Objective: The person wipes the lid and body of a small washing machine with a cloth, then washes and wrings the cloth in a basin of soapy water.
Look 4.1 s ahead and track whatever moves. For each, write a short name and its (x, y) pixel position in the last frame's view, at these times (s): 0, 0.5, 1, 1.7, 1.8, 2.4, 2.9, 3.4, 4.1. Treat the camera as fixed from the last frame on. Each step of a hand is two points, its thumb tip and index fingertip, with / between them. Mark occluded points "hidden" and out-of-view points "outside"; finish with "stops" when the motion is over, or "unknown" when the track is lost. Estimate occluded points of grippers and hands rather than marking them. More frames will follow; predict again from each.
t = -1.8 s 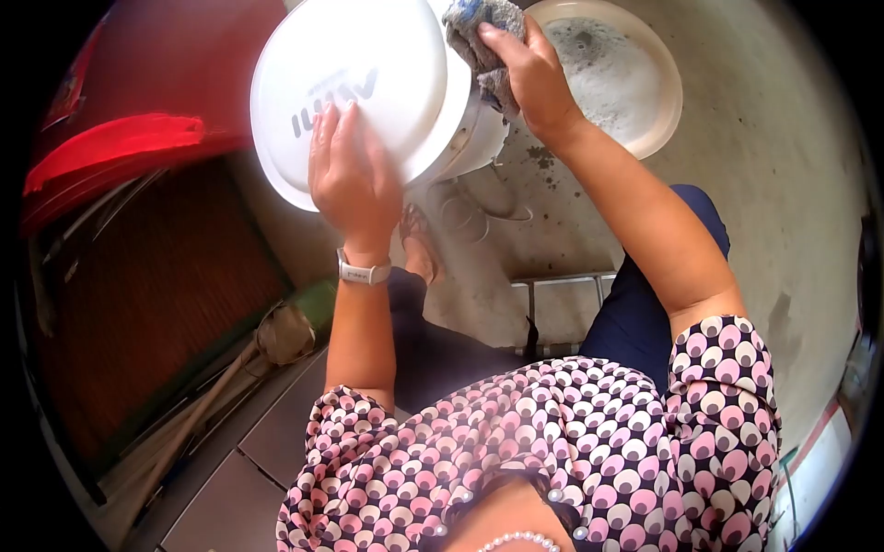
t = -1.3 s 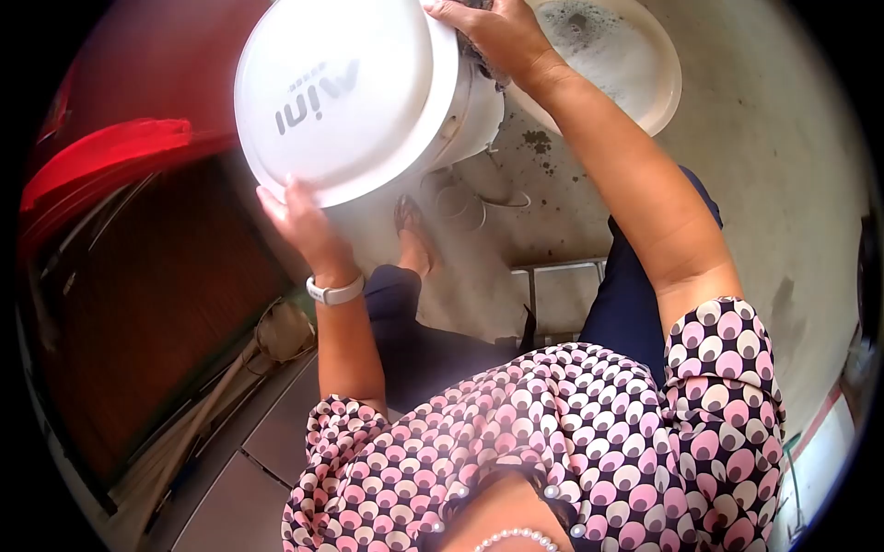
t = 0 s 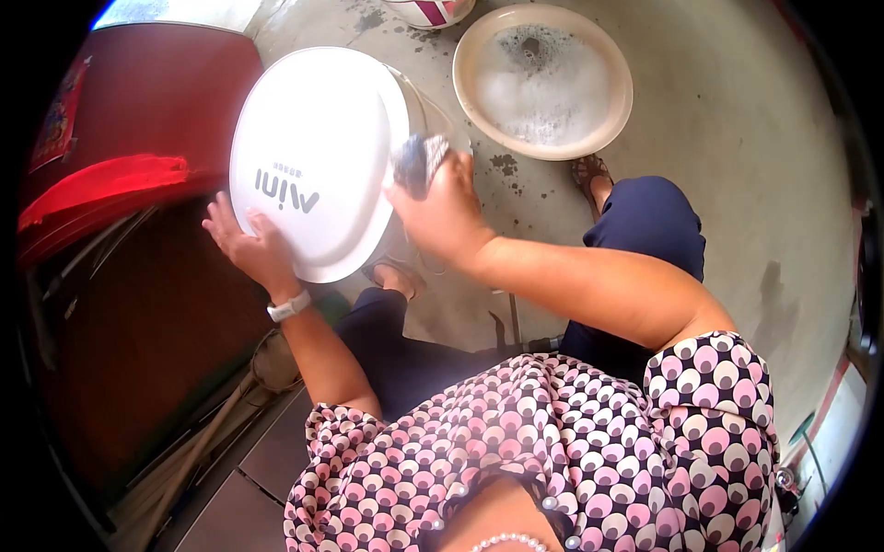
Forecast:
white mini washing machine: (336, 163) (307, 171) (302, 216) (311, 210) (314, 210) hidden hidden (297, 196) (270, 183)
grey and blue cloth: (420, 163) (365, 72) (357, 172) (359, 343) (361, 340) (357, 331) (353, 324) (351, 317) (342, 318)
left hand: (248, 208)/(221, 194) (315, 196)/(296, 165) (364, 234)/(340, 199) (381, 222)/(352, 195) (382, 221)/(354, 194) unknown
right hand: (389, 182)/(430, 145) (341, 89)/(362, 63) (324, 158)/(328, 137) (368, 323)/(316, 329) (370, 323)/(319, 328) (367, 315)/(308, 308) (360, 308)/(298, 293) (360, 302)/(297, 285) (354, 309)/(287, 289)

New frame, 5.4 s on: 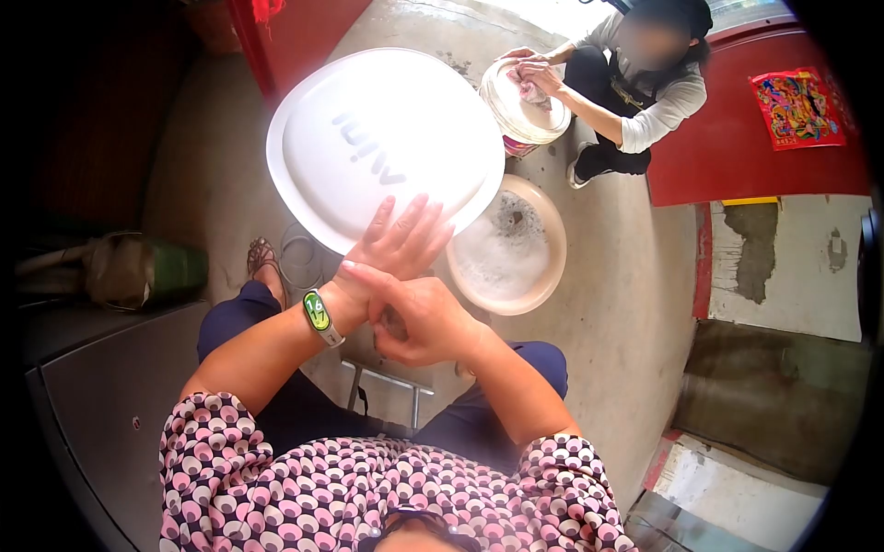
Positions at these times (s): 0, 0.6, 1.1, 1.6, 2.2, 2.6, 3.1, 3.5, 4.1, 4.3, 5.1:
white mini washing machine: hidden hidden (381, 153) (378, 157) (387, 145) (386, 157) (392, 158) (385, 160) (387, 161) (389, 163) (370, 169)
grey and blue cloth: (391, 322) (391, 323) (394, 329) (475, 213) (498, 148) (489, 156) (399, 181) (326, 127) (441, 56) (484, 80) (519, 197)
right hand: (391, 326)/(354, 262) (390, 325)/(354, 264) (402, 320)/(374, 255) (506, 209)/(501, 173) (479, 151)/(499, 127) (464, 167)/(485, 133) (394, 214)/(375, 182) (317, 155)/(303, 128) (437, 39)/(447, 51) (489, 65)/(497, 68) (527, 176)/(529, 180)

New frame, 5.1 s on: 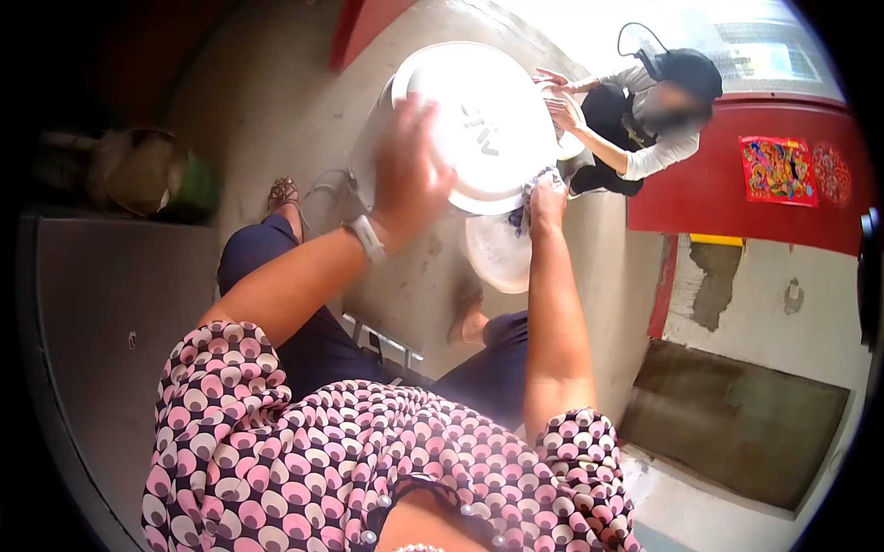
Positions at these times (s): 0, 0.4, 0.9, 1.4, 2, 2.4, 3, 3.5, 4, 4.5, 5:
white mini washing machine: (463, 131) (472, 139) (473, 142) (488, 141) (486, 130) (485, 130) (485, 139) (472, 139) (466, 130) (464, 130) (433, 149)
grey and blue cloth: (536, 193) (528, 207) (486, 206) (501, 233) (548, 189) (532, 201) (542, 221) (497, 211) (474, 204) (520, 207) (443, 252)
left hand: (459, 166)/(465, 118) (446, 164)/(424, 134) (443, 158)/(420, 134) (439, 146)/(427, 123) (423, 127)/(396, 115) (422, 128)/(402, 114) (443, 134)/(429, 117) (427, 117)/(422, 99) (387, 88)/(395, 78) (380, 80)/(390, 73) (354, 69)/(357, 55)
right hand: (549, 177)/(545, 181) (545, 183)/(537, 184) (511, 200)/(523, 203) (490, 230)/(505, 223) (542, 190)/(558, 187) (543, 196)/(553, 186) (561, 213)/(551, 201) (513, 187)/(512, 180) (470, 188)/(473, 190) (525, 179)/(527, 176) (434, 232)/(448, 241)

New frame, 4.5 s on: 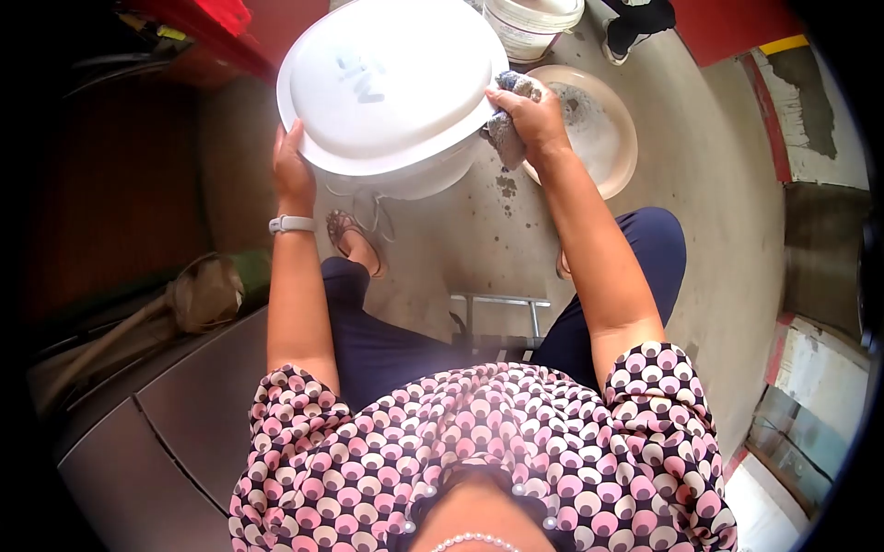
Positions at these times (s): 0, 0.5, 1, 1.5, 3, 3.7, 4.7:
white mini washing machine: (394, 94) (379, 132) (388, 129) (405, 123) (420, 112) (423, 113) (418, 107)
grey and blue cloth: (510, 117) (447, 217) (466, 190) (458, 155) (475, 114) (485, 64) (494, 79)
left hand: (293, 121)/(303, 105) (270, 133)/(270, 117) (381, 126)/(367, 99) (378, 119)/(367, 91) (407, 94)/(381, 65) (381, 86)/(358, 64) (383, 81)/(360, 58)
right hand: (488, 88)/(495, 82) (423, 206)/(448, 203) (463, 173)/(465, 170) (451, 168)/(467, 137) (490, 111)/(489, 102) (483, 62)/(480, 50) (485, 78)/(493, 72)

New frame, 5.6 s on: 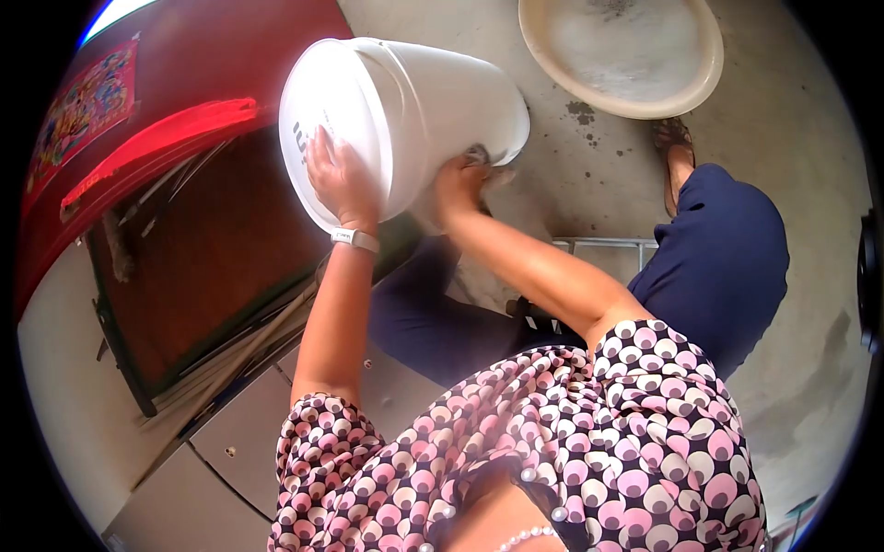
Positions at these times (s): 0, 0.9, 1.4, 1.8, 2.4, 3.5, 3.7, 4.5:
white mini washing machine: (398, 127) (388, 126) (396, 126) (391, 128) (412, 159) (412, 156) (411, 154) (402, 162)
grey and blue cloth: (478, 163) (468, 97) (457, 111) (456, 82) (487, 137) (513, 136) (499, 132) (387, 66)
left hand: (339, 138)/(321, 127) (332, 129)/(313, 119) (333, 127)/(314, 119) (337, 135)/(314, 122) (363, 212)/(345, 174) stops
right hand: (452, 156)/(465, 154) (446, 99)/(477, 90) (436, 138)/(465, 104) (439, 91)/(463, 72) (481, 140)/(493, 134) (516, 106)/(520, 123) (503, 104)/(506, 122) (381, 57)/(383, 62)

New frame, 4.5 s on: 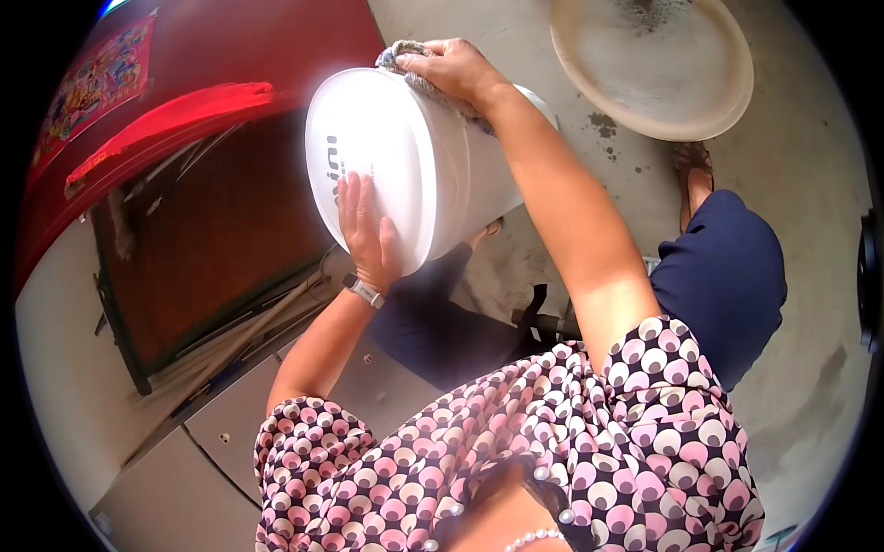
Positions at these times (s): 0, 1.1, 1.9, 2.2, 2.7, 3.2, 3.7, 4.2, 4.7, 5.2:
white mini washing machine: (421, 166) (430, 162) (420, 160) (407, 162) (409, 159) (414, 154) (409, 154) (397, 153) (393, 151) (391, 146)
grey and blue cloth: (412, 66) (458, 74) (533, 168) (446, 110) (429, 99) (419, 92) (413, 85) (433, 83) (438, 84) (442, 84)
left hand: (383, 217)/(366, 172) (380, 214)/(366, 172) (373, 208)/(363, 170) (376, 199)/(367, 164) (377, 195)/(367, 159) (374, 195)/(364, 160) (380, 191)/(360, 162) (369, 197)/(354, 190) (374, 194)/(355, 184) (369, 190)/(352, 179)
right hand: (405, 56)/(407, 62) (462, 72)/(465, 72) (532, 157)/(524, 170) (450, 93)/(457, 91) (421, 106)/(444, 76) (410, 107)/(437, 73) (411, 102)/(434, 68) (422, 97)/(447, 66) (426, 98)/(452, 64) (429, 99)/(456, 67)

